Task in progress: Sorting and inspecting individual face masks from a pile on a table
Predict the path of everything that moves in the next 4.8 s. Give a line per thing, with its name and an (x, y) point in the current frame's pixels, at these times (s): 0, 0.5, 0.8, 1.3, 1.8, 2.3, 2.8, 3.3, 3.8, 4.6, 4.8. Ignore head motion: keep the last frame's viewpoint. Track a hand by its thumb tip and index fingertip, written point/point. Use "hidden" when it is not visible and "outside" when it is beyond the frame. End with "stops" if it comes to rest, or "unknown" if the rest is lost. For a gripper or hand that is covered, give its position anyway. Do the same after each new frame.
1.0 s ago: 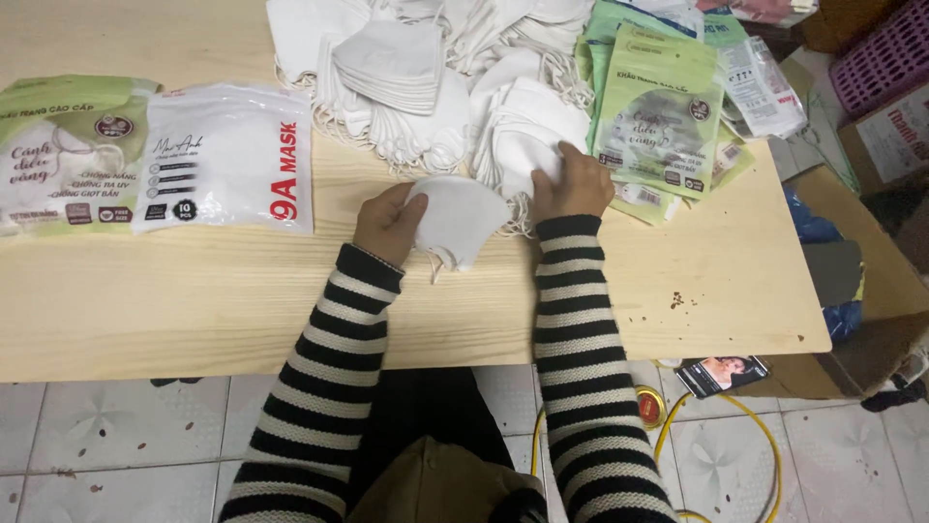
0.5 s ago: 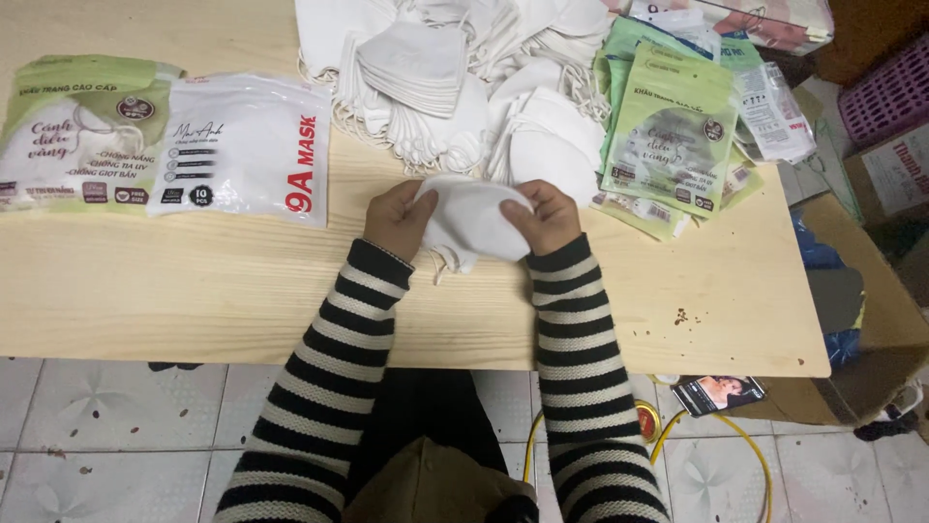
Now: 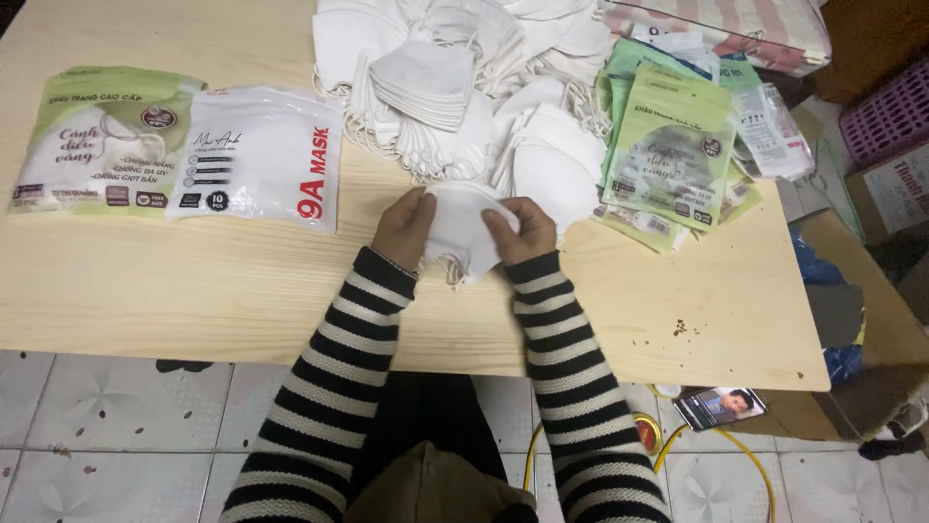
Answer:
small stack of white masks: (462, 227) (439, 243) (451, 247) (453, 260) (454, 268) (455, 284) (453, 282) (454, 271) (439, 287) (453, 253) (448, 263)
left hand: (428, 199)/(440, 196) (431, 226)/(431, 225) (431, 223)/(447, 224) (431, 236)/(444, 239) (439, 241)/(449, 241) (442, 255)/(449, 245) (433, 263)/(436, 244) (408, 225)/(415, 202) (404, 234)/(426, 220) (417, 219)/(430, 203) (434, 219)/(443, 213)
right hand: (487, 212)/(497, 207) (452, 238)/(473, 209) (462, 244)/(471, 227) (462, 254)/(480, 239) (460, 262)/(479, 248) (476, 263)/(491, 264) (481, 254)/(489, 247) (495, 257)/(504, 247) (482, 260)/(492, 249) (500, 242)/(504, 237) (464, 241)/(472, 228)

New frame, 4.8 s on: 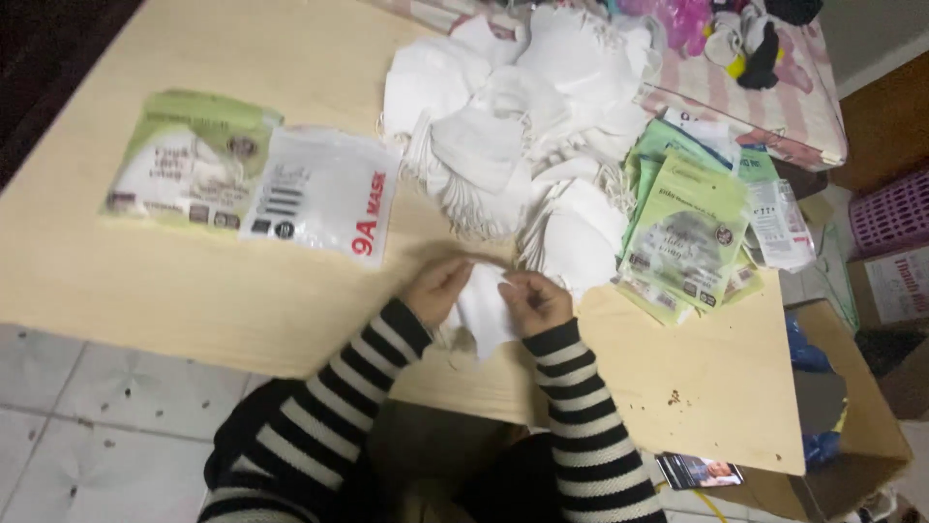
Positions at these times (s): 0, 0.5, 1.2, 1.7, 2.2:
small stack of white masks: (482, 304) (482, 277) (471, 279) (481, 293) (479, 286)
white folded face mask: (579, 244) (570, 244) (537, 287) (481, 297) hidden
left hand: (475, 263)/(482, 258) (472, 255)/(484, 239) (455, 253)/(464, 245) (478, 261)/(467, 286) (463, 254)/(463, 273)
right hand: (499, 286)/(508, 277) (558, 234)/(579, 225) (544, 272)/(558, 259) (483, 289)/(497, 270) (563, 258)/(592, 232)

